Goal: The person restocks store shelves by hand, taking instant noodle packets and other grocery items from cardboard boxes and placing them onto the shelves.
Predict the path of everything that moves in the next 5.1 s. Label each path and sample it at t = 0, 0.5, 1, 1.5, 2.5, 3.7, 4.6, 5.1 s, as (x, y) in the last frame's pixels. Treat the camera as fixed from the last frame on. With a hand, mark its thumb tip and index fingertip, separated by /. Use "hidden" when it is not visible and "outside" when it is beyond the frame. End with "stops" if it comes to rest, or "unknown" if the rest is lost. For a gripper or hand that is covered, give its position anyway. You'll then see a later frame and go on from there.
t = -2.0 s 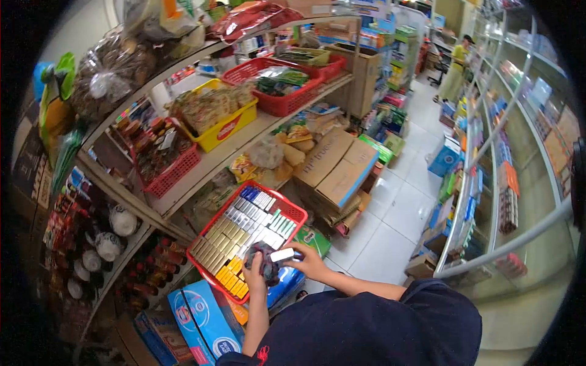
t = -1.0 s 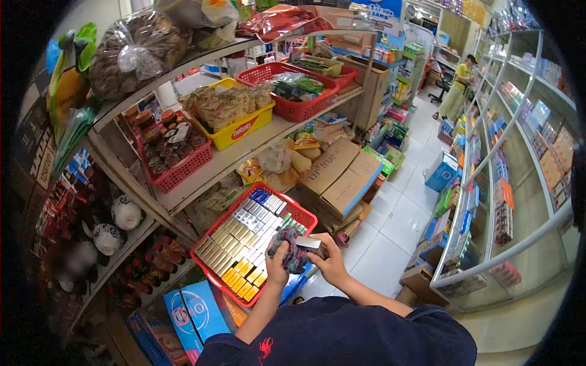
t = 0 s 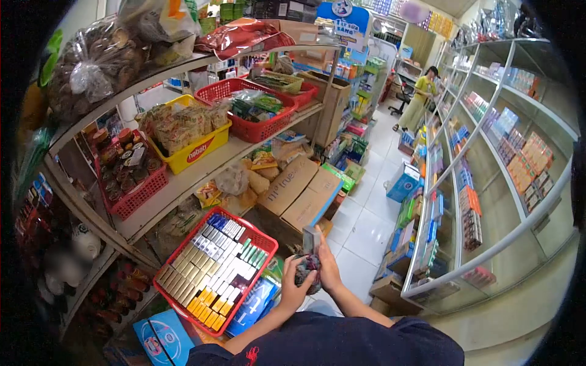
dark multicolored cleaning rag: (308, 271) (322, 236) (269, 218) (289, 241) (254, 243) (232, 247) (217, 254) (261, 269)
silver-white cigarette pack: (310, 241) (321, 214) (282, 214) (281, 211) (273, 233) (263, 258) (243, 270) (254, 237)
left hand: (314, 273)/(304, 260) (326, 234)/(318, 221) (274, 212)/(262, 202) (294, 237)/(280, 227) (259, 239)/(245, 234) (237, 242)/(225, 234) (223, 251)/(213, 244) (264, 263)/(258, 259)
right hand: (319, 247)/(316, 232) (335, 215)/(321, 207) (293, 196)/(266, 195) (292, 203)/(277, 190) (274, 247)/(272, 219) (271, 268)/(257, 245) (261, 274)/(238, 261) (258, 242)/(250, 218)

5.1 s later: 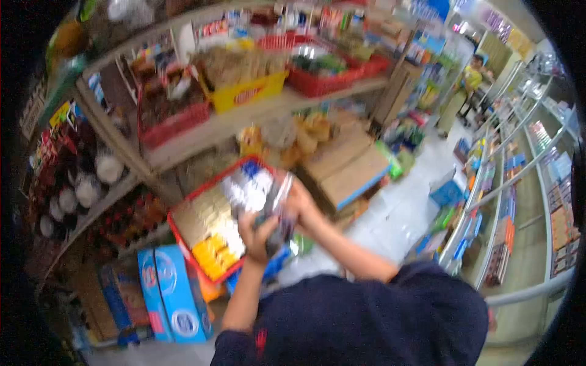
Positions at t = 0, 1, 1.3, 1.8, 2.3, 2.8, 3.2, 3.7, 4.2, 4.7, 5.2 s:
dark multicolored cleaning rag: (274, 231) (279, 254) (266, 263) (260, 264) (252, 257) (282, 240) (297, 245) (319, 222) (328, 193) (393, 176) (368, 189)
silver-white cigarette pack: (279, 194) (290, 205) (267, 222) (254, 229) (251, 235) (251, 235) (251, 235) (251, 235) hidden hidden hidden
silver-white cigarette pack: hidden (244, 248) (244, 248) (244, 248) (244, 248) (244, 248) (242, 246) (238, 240) (290, 227) (374, 192) (352, 184)
left hand: (280, 225)/(274, 219) (278, 252)/(267, 247) (267, 260)/(254, 253) (263, 261)/(251, 254) (249, 268)/(241, 261) (247, 250)/(241, 243) (248, 248)/(244, 244) (246, 248)/(240, 243) (284, 212)/(281, 207) (377, 171)/(373, 169) (350, 156)/(346, 158)
right hand: (281, 201)/(281, 172) (288, 208)/(293, 186) (265, 226)/(270, 203) (253, 235)/(253, 216) (259, 267)/(249, 248) (287, 248)/(281, 231) (303, 251)/(294, 235) (322, 225)/(319, 206) (331, 204)/(326, 181) (388, 175)/(391, 166) (362, 186)/(362, 177)

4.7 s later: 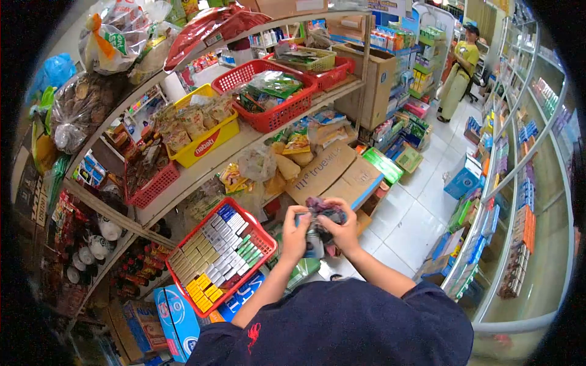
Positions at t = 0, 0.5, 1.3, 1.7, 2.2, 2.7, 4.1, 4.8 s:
dark multicolored cleaning rag: (327, 218) (308, 231) (357, 177) (376, 175) (358, 176) (353, 167) (343, 203) (311, 237)
silver-white cigarette pack: (311, 236) (288, 229) (339, 199) (361, 190) (327, 167) (336, 161) (326, 215) (225, 275)
left hand: (308, 214)/(307, 211) (280, 202)/(280, 202) (333, 160)/(332, 160) (359, 163)/(351, 160) (322, 152)/(315, 147) (325, 152)/(331, 142) (325, 202)/(306, 183) (223, 279)/(212, 274)
right hand: (319, 218)/(325, 205) (301, 230)/(300, 219) (348, 176)/(350, 163) (371, 172)/(367, 163) (354, 181)/(352, 168) (348, 174)/(350, 161) (344, 205)/(331, 191) (301, 218)/(295, 230)

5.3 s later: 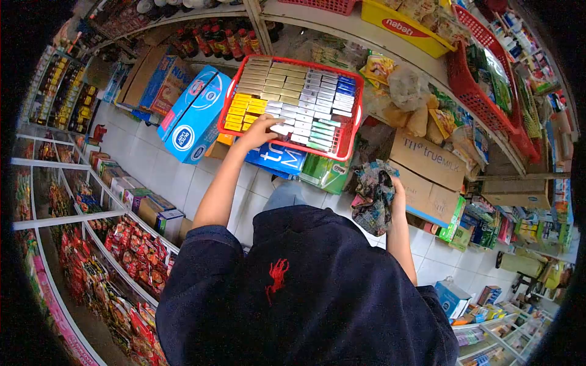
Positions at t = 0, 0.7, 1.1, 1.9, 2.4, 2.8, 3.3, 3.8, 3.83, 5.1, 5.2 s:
dark multicolored cleaning rag: (374, 196) (386, 188) (421, 218) (396, 196) (428, 191) (449, 201) (427, 189) (390, 173) (391, 174) (410, 181) (451, 174)
left hand: (276, 137)/(283, 125) (314, 153)/(316, 148) (401, 218)/(405, 201) (489, 319)/(485, 318) (441, 222)/(444, 219) (383, 187)/(381, 171) (388, 187)/(385, 177) (377, 185)/(382, 171) (378, 186)/(383, 170) (392, 170)/(395, 162) (394, 168)/(395, 161)
right hand: (390, 174)/(377, 172) (408, 179)/(393, 169) (427, 227)/(446, 218) (394, 199)/(406, 183) (424, 197)/(432, 191) (448, 204)/(454, 198) (427, 197)/(429, 192) (390, 181)/(396, 172) (394, 184)/(400, 175) (404, 190)/(408, 181) (447, 181)/(452, 173)

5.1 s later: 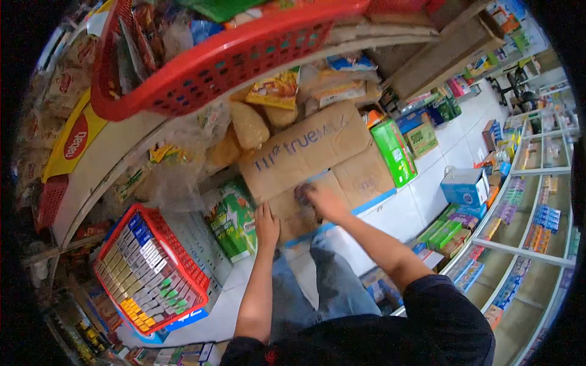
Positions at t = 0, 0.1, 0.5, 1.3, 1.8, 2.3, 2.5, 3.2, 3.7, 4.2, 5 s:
dark multicolored cleaning rag: (305, 195) (339, 146) (263, 171) (313, 246) (328, 303) (410, 250) (493, 226) (527, 40) outside outside (503, 49)
left hand: (272, 216)/(267, 203) (272, 212)/(266, 203) (276, 210)/(262, 199) (304, 240)/(306, 228) (332, 280)/(328, 261) (421, 251)/(409, 226) (499, 222)/(493, 214) unknown
right hand: (308, 210)/(303, 198) (341, 159)/(338, 144) (275, 175)/(268, 164) (305, 237)/(298, 225) (355, 340)/(348, 325) (445, 318)/(441, 311) (484, 282)/(479, 278) (531, 103)/(529, 100) (497, 49)/(502, 37) (501, 55)/(507, 41) (507, 46)/(504, 40)

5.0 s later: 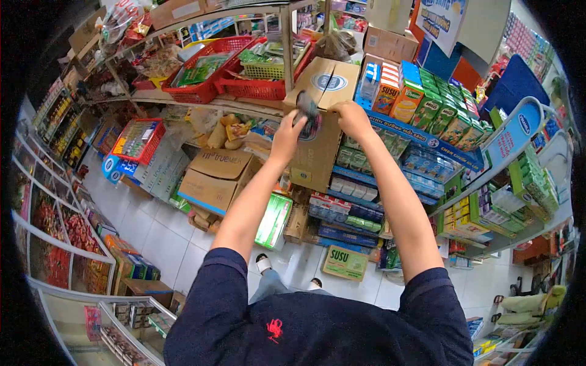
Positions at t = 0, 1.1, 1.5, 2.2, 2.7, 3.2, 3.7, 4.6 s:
dark multicolored cleaning rag: (307, 114) (316, 161) (300, 148) (288, 188) (215, 262) (134, 246) (108, 211) (55, 222)
left hand: (296, 130)/(305, 118) (317, 169)/(327, 164) (297, 153)/(297, 140) (282, 194)/(285, 182) (218, 266)/(207, 259) (132, 246)/(130, 244) (102, 227)/(104, 227) (68, 200)/(70, 201)
right hand: (340, 117)/(330, 109) (337, 121)/(331, 109) (334, 120)/(331, 109) (336, 121)/(328, 109) (339, 120)/(334, 108) (131, 242)/(119, 226) (110, 215)/(105, 212) (56, 217)/(53, 221)

